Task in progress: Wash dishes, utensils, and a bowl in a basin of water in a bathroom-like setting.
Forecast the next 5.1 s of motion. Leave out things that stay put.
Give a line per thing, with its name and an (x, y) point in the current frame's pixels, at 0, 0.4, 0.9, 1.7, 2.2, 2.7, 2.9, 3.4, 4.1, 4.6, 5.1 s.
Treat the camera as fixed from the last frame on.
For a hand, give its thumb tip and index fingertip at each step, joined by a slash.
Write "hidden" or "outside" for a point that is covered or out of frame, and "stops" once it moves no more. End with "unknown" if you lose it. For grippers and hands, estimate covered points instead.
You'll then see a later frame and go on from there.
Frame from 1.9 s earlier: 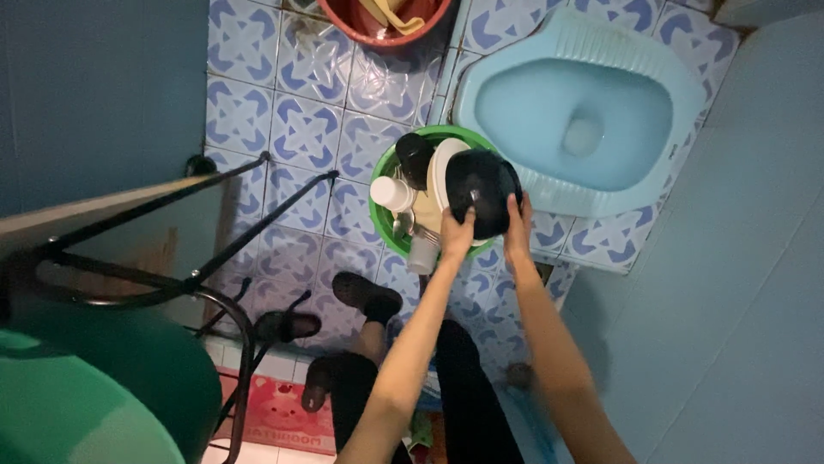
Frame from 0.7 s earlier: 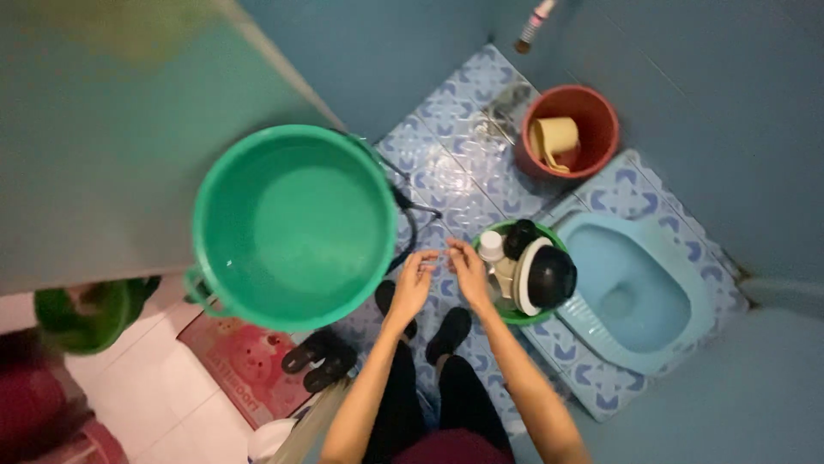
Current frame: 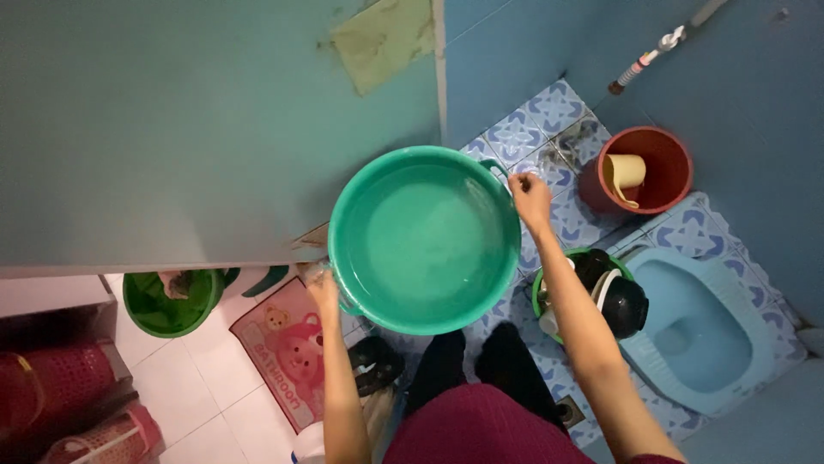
large green plastic basin: (425, 240) (423, 240) (423, 234) (467, 245) (561, 333) (605, 424) (593, 435) (561, 435) (551, 436) (551, 435) (552, 429)
left hand: (328, 262)/(331, 271) (323, 266)/(335, 278) (323, 263)/(339, 272) (335, 248)/(351, 265) (495, 243)/(470, 261) (634, 331)/(594, 328) (658, 372)/(619, 361) (647, 411)/(620, 395) (641, 434)/(616, 408) (636, 428)/(614, 407) (633, 413)/(606, 393)
right hand: (510, 177)/(513, 181) (497, 162)/(498, 179) (495, 160)/(499, 184) (585, 187)/(579, 215) (701, 408)/(674, 415) outside outside outside outside outside outside

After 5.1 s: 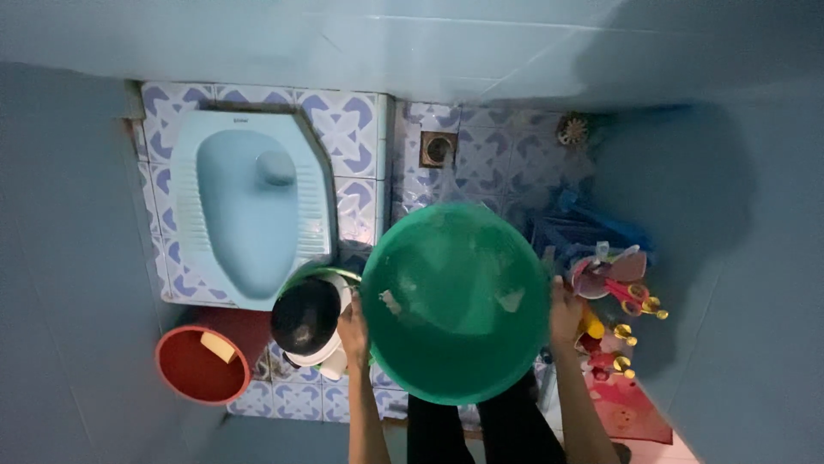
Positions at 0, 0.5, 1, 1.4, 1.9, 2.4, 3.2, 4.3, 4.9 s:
large green plastic basin: (456, 303) (454, 301) (449, 306) (448, 306) (443, 311) (441, 315) (444, 318) (445, 325) (444, 326)
left hand: (355, 294)/(368, 307) (352, 298)/(366, 311) (349, 305)/(365, 317) (348, 303)/(363, 315) (341, 308)/(360, 326) (342, 310)/(359, 326) (344, 311)/(361, 329) (346, 317)/(356, 326) (341, 312)/(357, 333)
right hand: (558, 279)/(554, 298) (551, 268)/(549, 279) (543, 267)/(543, 272) (543, 265)/(542, 292) (537, 269)/(534, 280) (537, 271)/(530, 298) (535, 273)/(536, 298) stops

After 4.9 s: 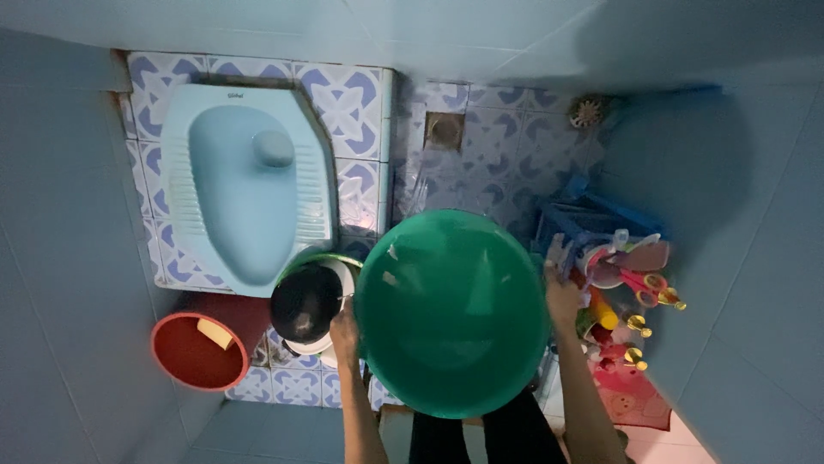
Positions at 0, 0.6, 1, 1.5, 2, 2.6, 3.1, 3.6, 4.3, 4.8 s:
large green plastic basin: (452, 313) (453, 313) (454, 311) (454, 312) (455, 308) (453, 306) (455, 305) (450, 311) (426, 417) (444, 395)
left hand: (345, 298)/(361, 319) (349, 293)/(362, 312) (350, 290)/(361, 313) (349, 302)/(354, 295) (348, 282)/(359, 303) (346, 280)/(359, 304) (346, 277)/(357, 303) (332, 298)/(349, 308) (336, 355)/(338, 340) (414, 309)/(402, 310)
right hand: (550, 263)/(552, 292) (553, 262)/(556, 292) (556, 261)/(553, 290) (556, 262)/(553, 285) (555, 259)/(555, 282) (551, 255)/(555, 274) (558, 251)/(558, 249) (562, 283)/(557, 294) (538, 417)/(519, 420) (532, 412)/(513, 415)

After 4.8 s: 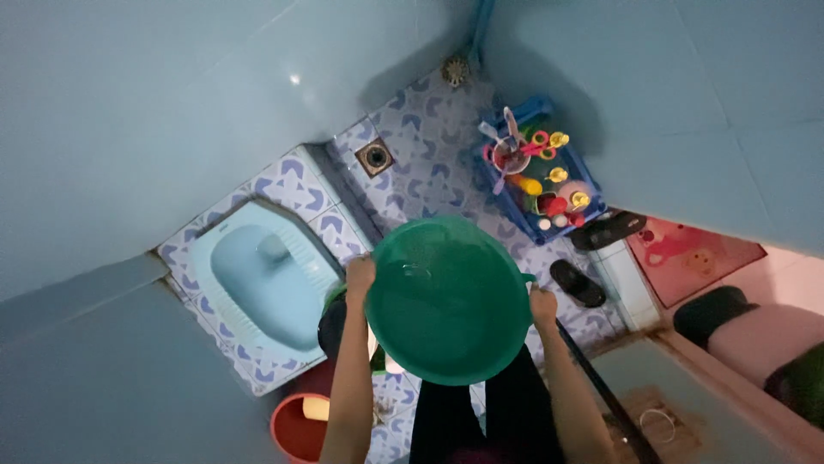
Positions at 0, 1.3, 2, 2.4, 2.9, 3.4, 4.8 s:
large green plastic basin: (448, 300) (436, 224) (433, 224) (438, 254) (434, 258) (429, 250) (452, 196)
left hand: (371, 248)/(369, 256) (375, 146)/(367, 157) (349, 178)/(350, 190) (340, 239)/(352, 257) (345, 261)/(343, 272) (336, 264)/(345, 277) (375, 266)/(377, 262)
right hand: (534, 276)/(530, 292) (518, 227)/(515, 237) (517, 206)/(517, 220) (516, 208)/(518, 221) (505, 205)/(514, 215) (489, 178)/(495, 187) (504, 98)/(507, 92)

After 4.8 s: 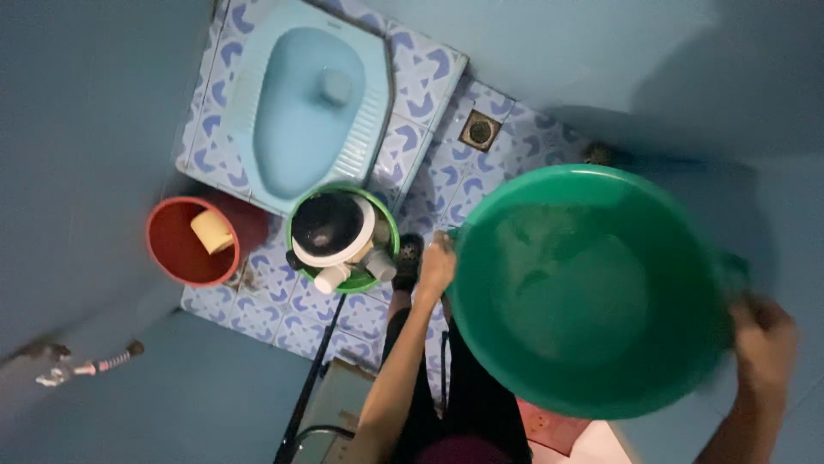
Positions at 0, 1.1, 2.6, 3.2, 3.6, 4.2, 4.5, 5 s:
large green plastic basin: (587, 291) (582, 324) (557, 212) (560, 208) (561, 197) (571, 177) (562, 156) (557, 178)
left hand: (446, 242)/(443, 236) (447, 273)/(443, 269) (446, 196)/(439, 201) (450, 198)/(444, 203) (453, 204)/(451, 208) (480, 210)/(476, 217) (459, 201)/(462, 200) (428, 181)/(413, 161)
right hand: (737, 307)/(734, 300) (733, 342)/(729, 351) (655, 172)/(669, 172) (652, 149)/(668, 150) (645, 118)/(663, 108) (593, 45)/(611, 39) (635, 73)/(648, 65) (687, 224)/(691, 235)

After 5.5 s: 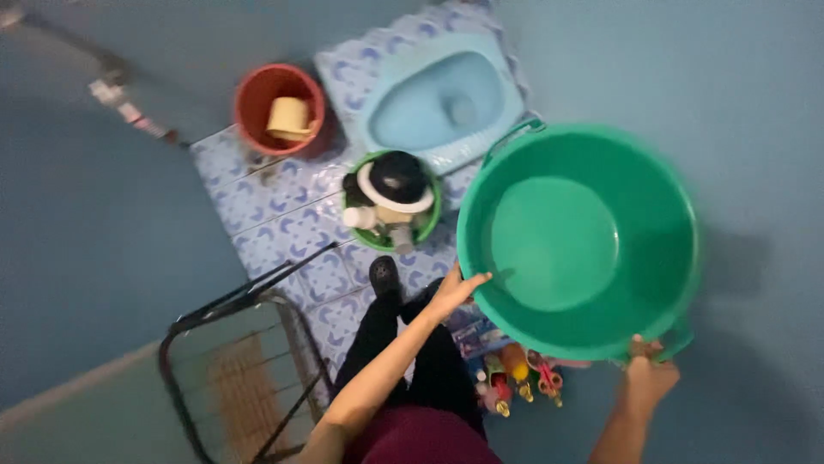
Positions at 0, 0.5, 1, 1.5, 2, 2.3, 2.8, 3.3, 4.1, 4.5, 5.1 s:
large green plastic basin: (578, 242) (322, 179) (213, 207) (193, 199) (244, 145) (401, 73) (505, 123) (505, 138) (496, 130) stops
left hand: (492, 275)/(475, 263) (307, 276)/(303, 270) (219, 286)/(219, 282) (222, 275)/(229, 279) (226, 218)/(222, 227) (307, 171)/(298, 172) (387, 168)/(380, 156) (392, 181)/(392, 169) (388, 192)/(391, 177) (324, 226)/(322, 218) (277, 449)/outside
right hand: (635, 335)/(640, 346) (399, 223)/(412, 218) (283, 192)/(286, 211) (265, 199)/(271, 218) (334, 167)/(339, 157) (436, 158)/(443, 149) (504, 180)/(504, 181) (504, 198)/(504, 202) (487, 195)/(485, 209) (349, 219)/(348, 212) (244, 286)/(234, 275)

